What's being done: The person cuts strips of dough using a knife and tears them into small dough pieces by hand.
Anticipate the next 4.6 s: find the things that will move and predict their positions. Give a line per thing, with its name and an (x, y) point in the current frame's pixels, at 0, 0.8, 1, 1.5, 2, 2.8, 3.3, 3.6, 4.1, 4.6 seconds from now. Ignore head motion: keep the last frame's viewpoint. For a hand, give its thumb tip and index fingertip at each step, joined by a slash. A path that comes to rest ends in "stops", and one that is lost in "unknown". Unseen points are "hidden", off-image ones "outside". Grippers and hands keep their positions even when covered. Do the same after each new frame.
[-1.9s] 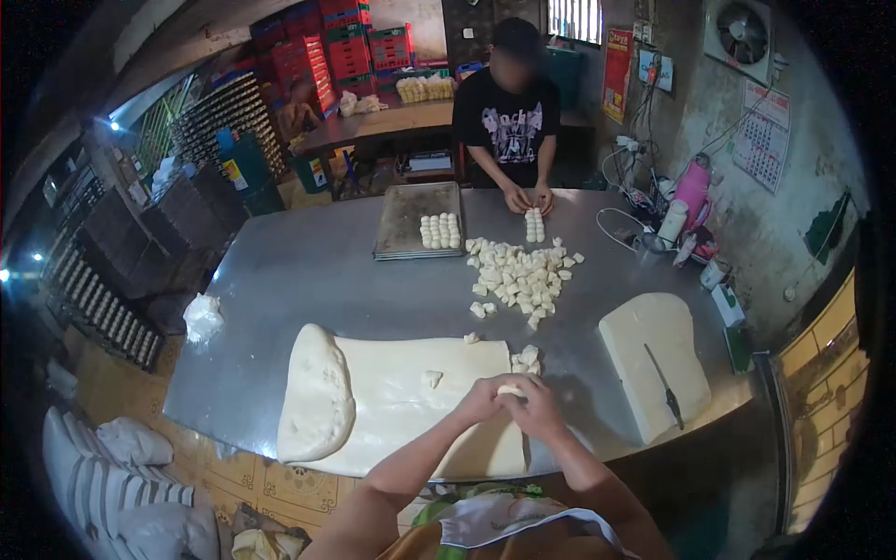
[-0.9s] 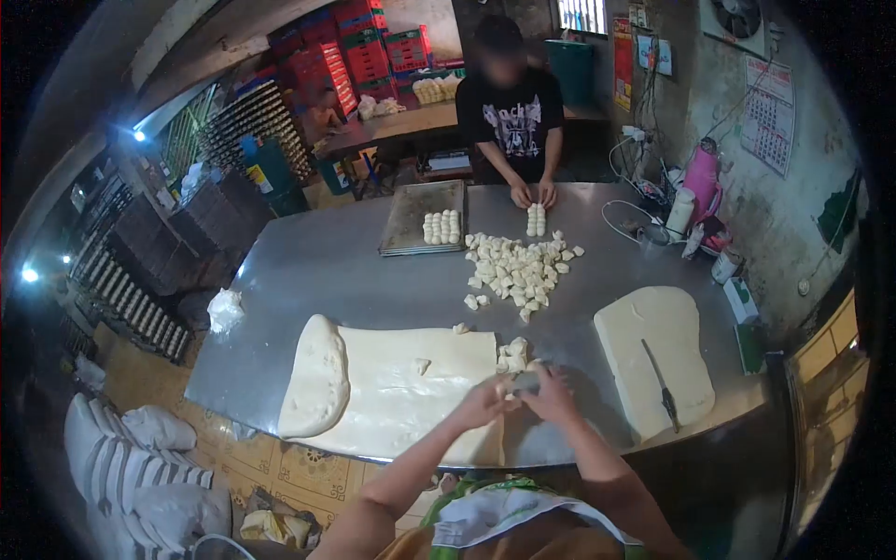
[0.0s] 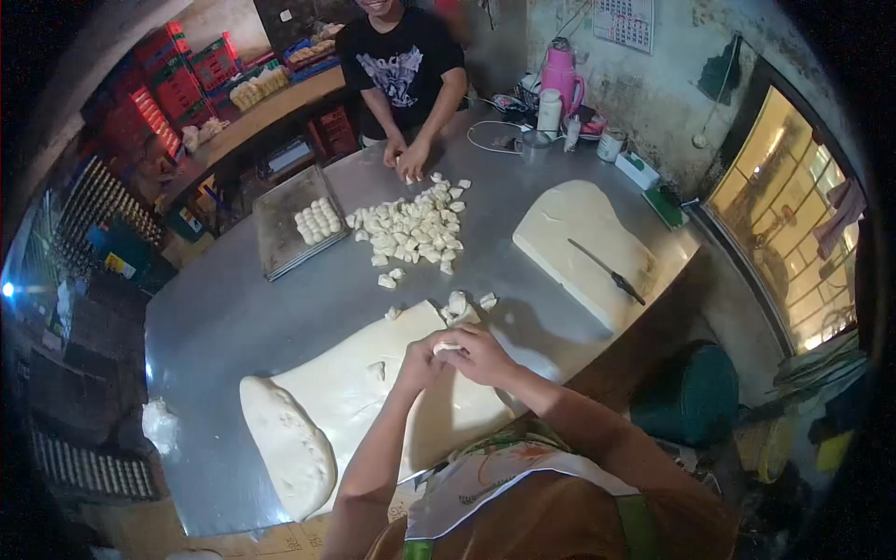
black-handled knife: (609, 272) (609, 272) (609, 272) (609, 272) (609, 272) (484, 301) (392, 320) (419, 363) (521, 491) (414, 325)
short dough strip: (447, 347) (473, 338) (450, 354) hidden hidden hidden hidden hidden hidden hidden
handful of dough pieces: (459, 307) (459, 307) (459, 307) (454, 306) (422, 211) hidden hidden hidden hidden hidden
left hand: (452, 347)/(456, 334) (479, 349)/(481, 336) (465, 355)/(460, 351) (436, 328)/(426, 298) (419, 285)/(401, 251) (485, 385)/(475, 375) (316, 461)/(308, 453) (319, 462)/(311, 457) stops
right hand: (444, 363)/(440, 341) (467, 335)/(473, 323) (473, 335)/(475, 309) (464, 330)/(458, 288) (478, 224)/(482, 201) (568, 336)/(569, 336) (410, 343)/(402, 321) (446, 392)/(434, 367) (538, 503)/(522, 484) (431, 347)/(422, 327)

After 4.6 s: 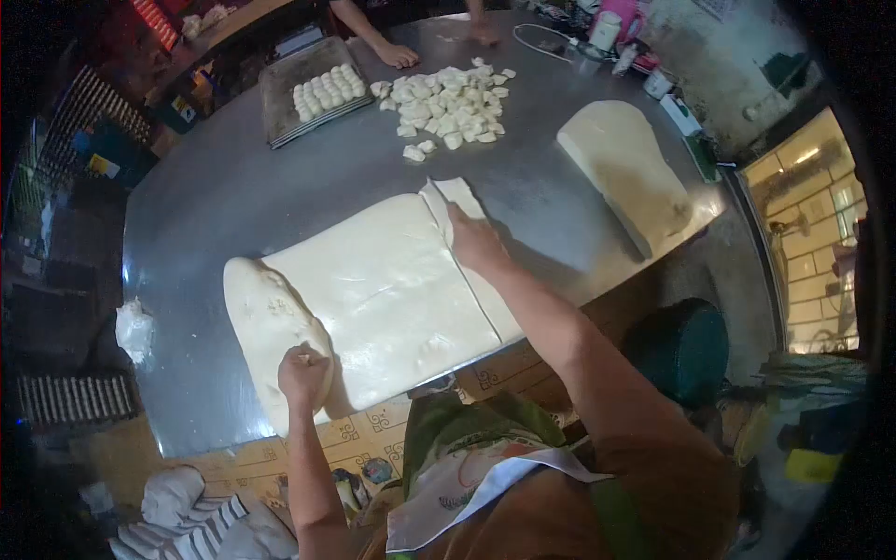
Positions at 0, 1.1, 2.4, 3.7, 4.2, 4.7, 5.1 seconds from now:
black-handled knife: (445, 203) (523, 275) (518, 332) (442, 292) stops
long dough strip: hidden (475, 276) (475, 276) (576, 333) (599, 228) (529, 263) (540, 256)
left hand: (318, 360)/(312, 359) (324, 359)/(315, 353) (442, 388)/(421, 375) (504, 312)/(495, 268) (545, 255)/(532, 210) (598, 249)/(591, 224) (616, 204)/(610, 182)
right hand: (465, 229)/(456, 206) (538, 315)/(534, 281) (532, 372)/(539, 332) (663, 326)/(674, 306) (661, 214)/(678, 202) (609, 251)/(603, 243) (632, 197)/(627, 182)

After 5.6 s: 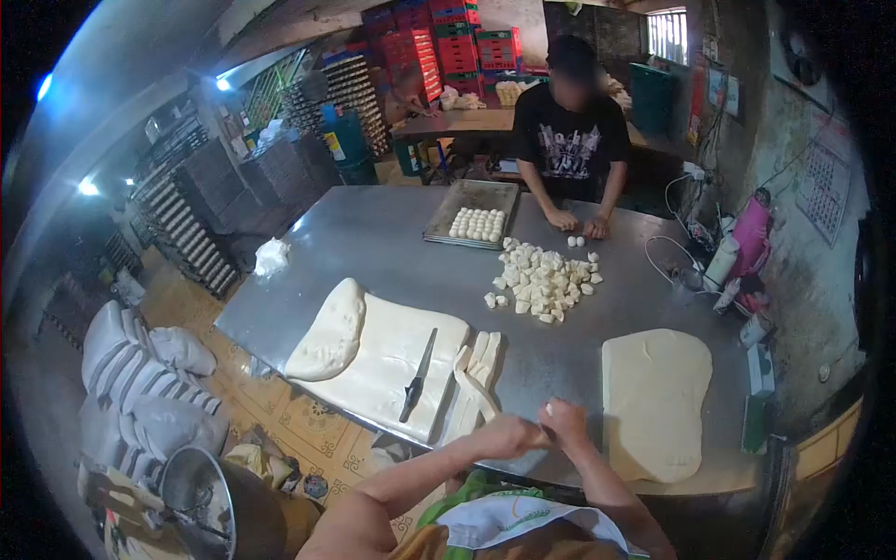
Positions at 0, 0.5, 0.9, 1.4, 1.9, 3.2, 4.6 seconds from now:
long dough strip: (483, 400) (461, 384) (466, 385) (472, 391) (474, 388) (483, 386) (470, 379)
left hand: (527, 437)/(540, 428) (519, 396)/(531, 384) (516, 409)/(532, 401) (522, 425)/(533, 417) (534, 407)/(539, 397) (531, 401)/(537, 389) (511, 405)/(525, 396)
right hand: (542, 412)/(550, 405) (515, 393)/(523, 379) (541, 408)/(554, 402) (540, 401)/(548, 394) (528, 390)/(535, 381) (521, 385)/(536, 375) (540, 376)/(553, 373)

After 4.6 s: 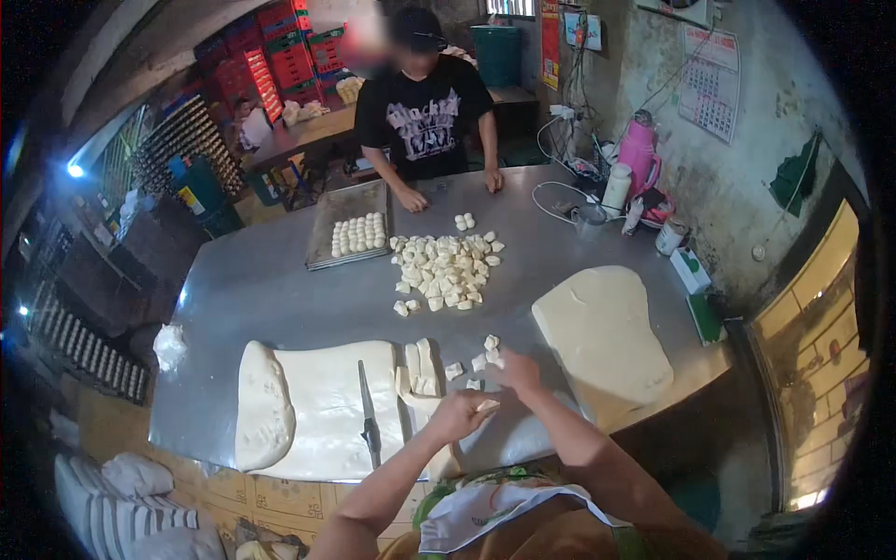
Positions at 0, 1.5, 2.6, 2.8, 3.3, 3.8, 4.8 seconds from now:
long dough strip: (426, 405) (444, 388) (422, 391) (415, 388) (435, 381) (447, 388) (446, 385)
left hand: (477, 409)/(486, 394) (442, 381)/(447, 359) (467, 402)/(476, 388) (451, 394)/(461, 380) (453, 383)/(461, 367) (480, 375)/(482, 355) (439, 389)/(453, 376)
right hand: (489, 368)/(500, 358) (440, 390)/(445, 376) (466, 377)/(474, 361) (468, 372)/(477, 354) (444, 386)/(447, 366) (472, 378)/(476, 361) (473, 354)/(484, 344)

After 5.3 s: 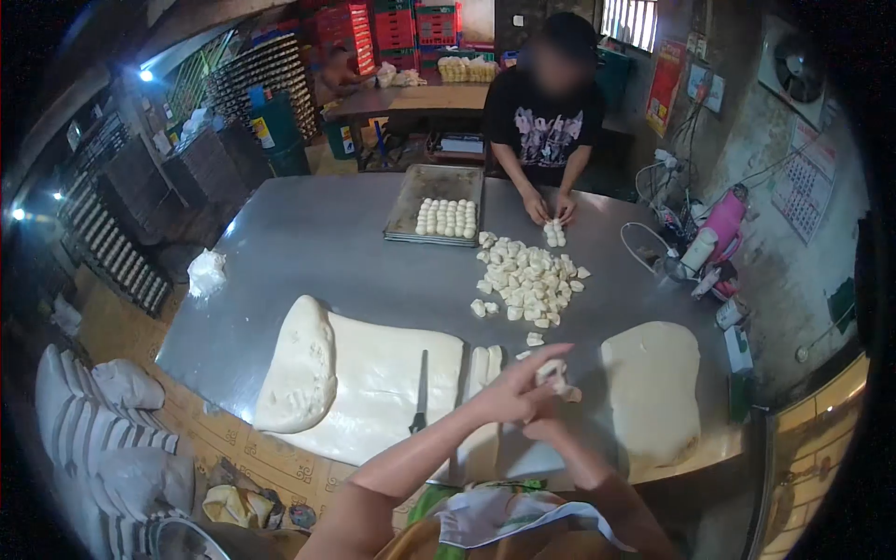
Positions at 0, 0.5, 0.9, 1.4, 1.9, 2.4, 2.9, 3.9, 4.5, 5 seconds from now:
long dough strip: (549, 375) (555, 401) (556, 438) (557, 398) (569, 403) (582, 414) (556, 411) hidden hidden hidden
left hand: (552, 389)/(566, 353) (543, 413)/(552, 393) (552, 430)/(563, 416) (549, 411)/(556, 398) (569, 406)/(573, 397) (585, 411)/(590, 397) (560, 423)/(556, 412) (532, 404)/(538, 379) (499, 424)/(496, 408) (459, 388)/(461, 357)
right hand: (510, 402)/(510, 387) (563, 403)/(563, 388) (558, 410)/(569, 402) (547, 394)/(555, 384) (561, 418)/(565, 405) (572, 414)/(577, 398) (569, 407)/(579, 393) (591, 316)/(597, 303) (507, 384)/(509, 378) (462, 394)/(461, 376)

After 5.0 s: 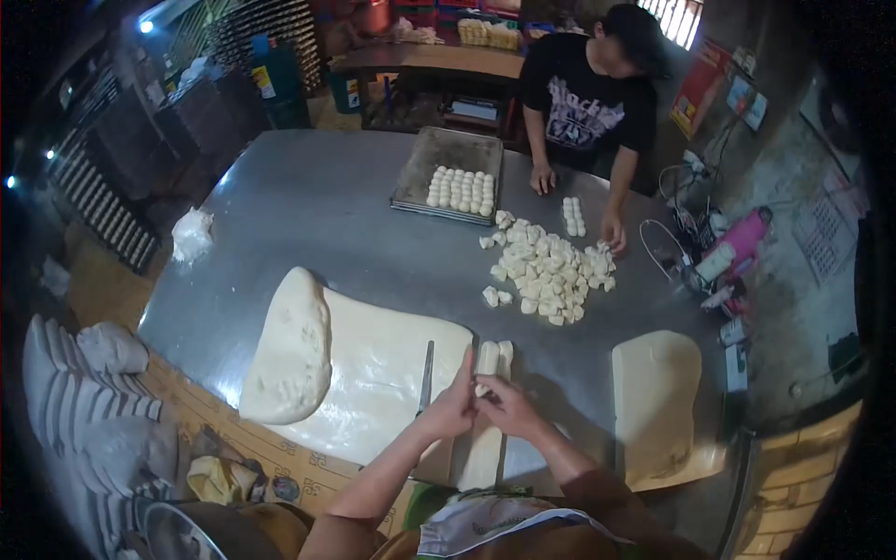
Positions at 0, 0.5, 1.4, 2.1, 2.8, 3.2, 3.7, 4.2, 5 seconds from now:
long dough strip: (500, 406) (500, 406) (500, 406) (526, 405) (627, 466) (564, 458) (583, 473) (543, 440) (537, 434)
left hand: (473, 396)/(478, 363) (573, 425)/(572, 414) (528, 424)/(524, 408) (508, 401)/(507, 374) (544, 456)/(552, 431) (541, 468)/(552, 442) (627, 453)/(625, 433) (591, 435)/(592, 422) (577, 446)/(589, 431)
right hand: (476, 404)/(476, 383) (571, 425)/(577, 408) (519, 358)/(520, 350) (556, 428)/(563, 419) (738, 414)/(732, 400) (650, 476)/(640, 461) (648, 458)/(650, 444) (606, 438)/(612, 422) (575, 413)/(582, 393)

